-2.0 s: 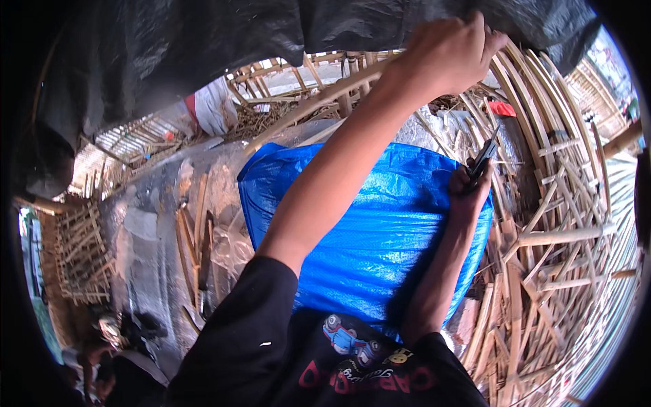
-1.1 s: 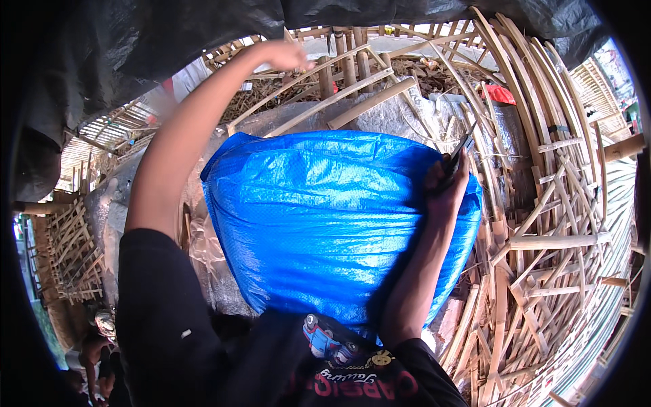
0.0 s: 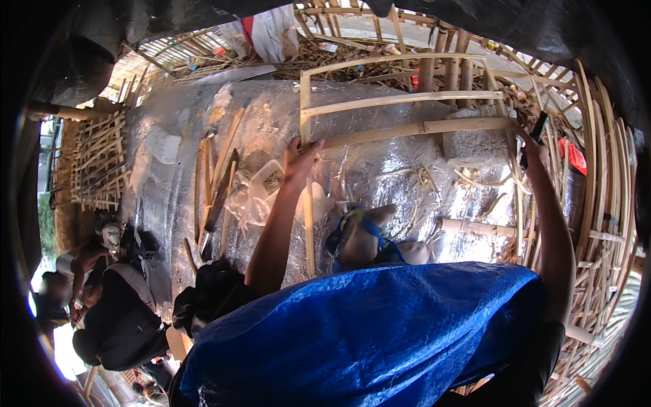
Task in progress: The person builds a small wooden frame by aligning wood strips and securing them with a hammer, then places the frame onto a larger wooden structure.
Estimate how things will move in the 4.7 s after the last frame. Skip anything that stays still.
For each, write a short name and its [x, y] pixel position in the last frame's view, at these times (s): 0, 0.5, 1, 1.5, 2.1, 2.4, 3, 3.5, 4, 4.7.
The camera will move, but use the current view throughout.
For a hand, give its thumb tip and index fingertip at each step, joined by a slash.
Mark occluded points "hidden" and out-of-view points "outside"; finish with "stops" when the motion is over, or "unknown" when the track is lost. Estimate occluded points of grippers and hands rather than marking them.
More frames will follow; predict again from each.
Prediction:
black multi-tool hammer with folding blade: [533, 138] [545, 143] [547, 184] [478, 184] [478, 176] [518, 174] [512, 148] [532, 140] [546, 166] [579, 226]
small bamboo frame: [403, 99] [411, 94] [440, 99] [438, 103] [438, 103] [439, 104] [443, 104] [434, 103] [439, 105] [490, 127]
flat bamboo strip: [415, 128] [431, 132] [434, 178] [425, 176] [435, 169] [452, 162] [441, 125] [442, 136] [441, 139] [481, 173]
left hand: [324, 141]/[317, 141] [320, 134]/[321, 137] [341, 119]/[350, 119] [342, 125]/[352, 124] [340, 136]/[344, 135] [336, 129]/[342, 132] [349, 126]/[352, 134] [337, 123]/[342, 133] [327, 120]/[335, 129] [364, 111]/[370, 119]
right hand: [517, 127]/[525, 144] [541, 133]/[535, 133] [534, 184]/[531, 185] [478, 200]/[487, 190] [488, 180]/[487, 170] [521, 179]/[523, 166] [504, 157]/[515, 150] [519, 148]/[530, 140] [536, 160]/[536, 172] [576, 213]/[568, 229]

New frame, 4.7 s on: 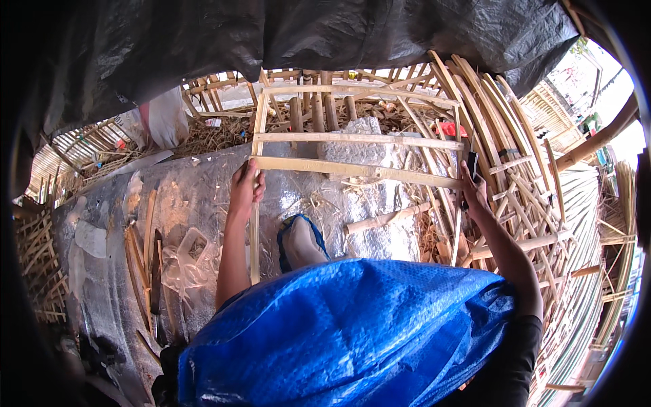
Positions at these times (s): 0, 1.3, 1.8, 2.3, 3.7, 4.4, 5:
black multi-tool hammer with folding blade: [470, 171] [447, 186] [436, 161] [367, 198] [364, 232] [372, 247] [412, 183]
small bamboo frame: [360, 138] [341, 147] [335, 143] [277, 103] [236, 112] [392, 172] [387, 174]
flat bamboo strip: [358, 171] [335, 177] [336, 169] [297, 134] [281, 133] [389, 199] [385, 199]
gray concrete block: [354, 148] [354, 148] [354, 148] [354, 148] [338, 186] [346, 181] [346, 181]
left hand: [255, 160]/[261, 166] [232, 154]/[236, 149] [246, 154]/[252, 163] [198, 148]/[206, 153] [203, 150]/[216, 153] [311, 163]/[317, 176] [332, 174]/[320, 161]
right hand: [464, 164]/[464, 181] [437, 198]/[432, 197] [425, 173]/[431, 174] [370, 211]/[375, 206] [343, 170]/[354, 151] [390, 248]/[384, 238] [413, 193]/[409, 186]

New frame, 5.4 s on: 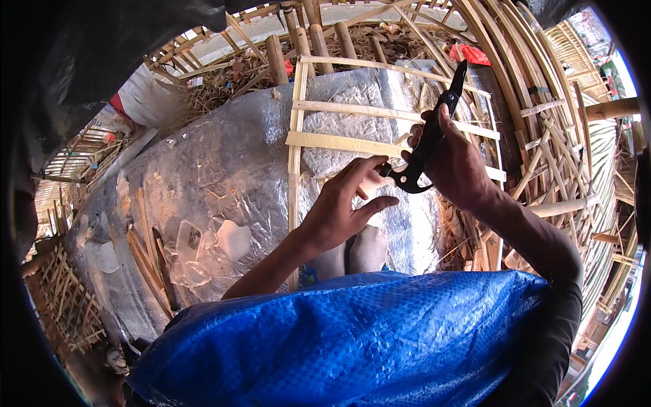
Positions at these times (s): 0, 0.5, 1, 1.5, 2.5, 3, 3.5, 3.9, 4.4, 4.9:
black multi-tool hammer with folding blade: [429, 140] [393, 164] [382, 179] [389, 176] [418, 156] [424, 147] [425, 144] [422, 150] [411, 111] [393, 124]
left hand: [389, 201]/[384, 157] [398, 229]/[385, 211] [397, 234]/[381, 208] [403, 224]/[375, 181] [367, 190]/[363, 182] [371, 192]/[367, 185] [382, 201]/[376, 190] [387, 205]/[380, 194] [383, 206]/[377, 195] [383, 208]/[378, 200]
right hand: [445, 108]/[427, 123] [383, 170]/[375, 174] [377, 162]/[357, 180] [402, 143]/[371, 176] [434, 163]/[427, 170] [439, 151]/[444, 170] [437, 148]/[439, 168] [432, 154]/[439, 170] [427, 97]/[439, 104] [385, 120]/[398, 115]

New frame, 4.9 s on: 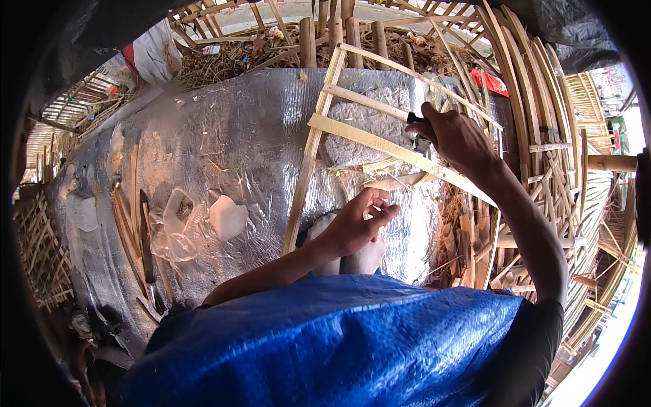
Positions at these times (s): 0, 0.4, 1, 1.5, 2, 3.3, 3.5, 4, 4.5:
black multi-tool hammer with folding blade: [425, 129] [432, 119] [397, 144] [383, 178] [470, 153] [508, 201] [512, 205] [515, 204] [538, 199]
small bamboo frame: [414, 118] [414, 118] [414, 118] [414, 118] [414, 118] [418, 122] [423, 122] [430, 115] [450, 112]
flat bamboo strip: [409, 156] [409, 156] [409, 156] [409, 156] [409, 155] [402, 170] [404, 172] [409, 167] [437, 159]
left hand: [396, 209]/[388, 200] [391, 203]/[382, 190] [400, 186]/[387, 168] [391, 213]/[388, 197] [307, 110]/[288, 115] [318, 142]/[304, 129] [322, 141]/[308, 129] [332, 133]/[316, 124] [356, 135]/[338, 127]
right hand: [417, 123]/[429, 121] [430, 102]/[442, 105] [408, 124]/[409, 126] [382, 203]/[380, 190] [460, 168]/[470, 164] [492, 206]/[496, 210] [496, 212]/[500, 214] [501, 214]/[505, 216] [525, 201]/[527, 207]

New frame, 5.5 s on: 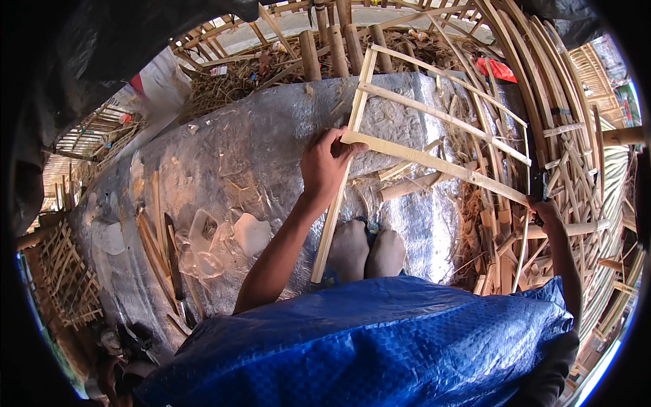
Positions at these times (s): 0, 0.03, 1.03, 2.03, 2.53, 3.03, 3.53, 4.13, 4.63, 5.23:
black multi-tool hammer with folding blade: [536, 189] [536, 190] [535, 190] [532, 190] [533, 192] [544, 154] [417, 174] [417, 174] [393, 194] [393, 196]
flat bamboo strip: [441, 165] [442, 165] [441, 169] [442, 168] [441, 168] [446, 169] [419, 156] [417, 160] [414, 159] [436, 168]
left hand: [362, 145]/[343, 132] [362, 145]/[344, 132] [359, 145]/[344, 128] [359, 146]/[343, 129] [351, 156]/[342, 128] stops
right hand: [528, 198]/[532, 203] [528, 199]/[532, 203] [526, 206]/[531, 205] [523, 205]/[528, 205] [524, 205]/[528, 209] [532, 166]/[537, 170] [434, 176]/[435, 168] [432, 176]/[433, 169] [408, 188]/[411, 180] [408, 189]/[414, 186]

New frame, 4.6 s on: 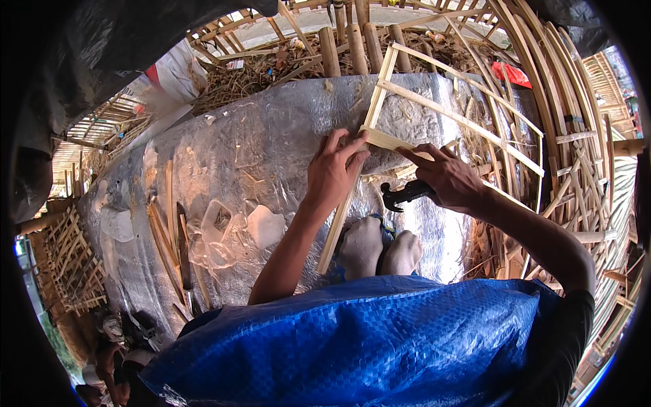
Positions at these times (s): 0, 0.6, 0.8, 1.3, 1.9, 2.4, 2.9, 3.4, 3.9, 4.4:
black multi-tool hammer with folding blade: [409, 192] [408, 195] [407, 194] [408, 195] [407, 195] [405, 197] [406, 198] [406, 197] [409, 132] [402, 138]
flat bamboo strip: [432, 158] [453, 167] stops
right hand: [423, 187]/[427, 179] [423, 188]/[430, 186] [424, 185]/[429, 185] [425, 186]/[430, 185] [423, 186]/[428, 185] [423, 188]/[430, 185] [423, 185]/[430, 185] [421, 188]/[429, 184] [407, 150]/[424, 168] [414, 142]/[413, 174]

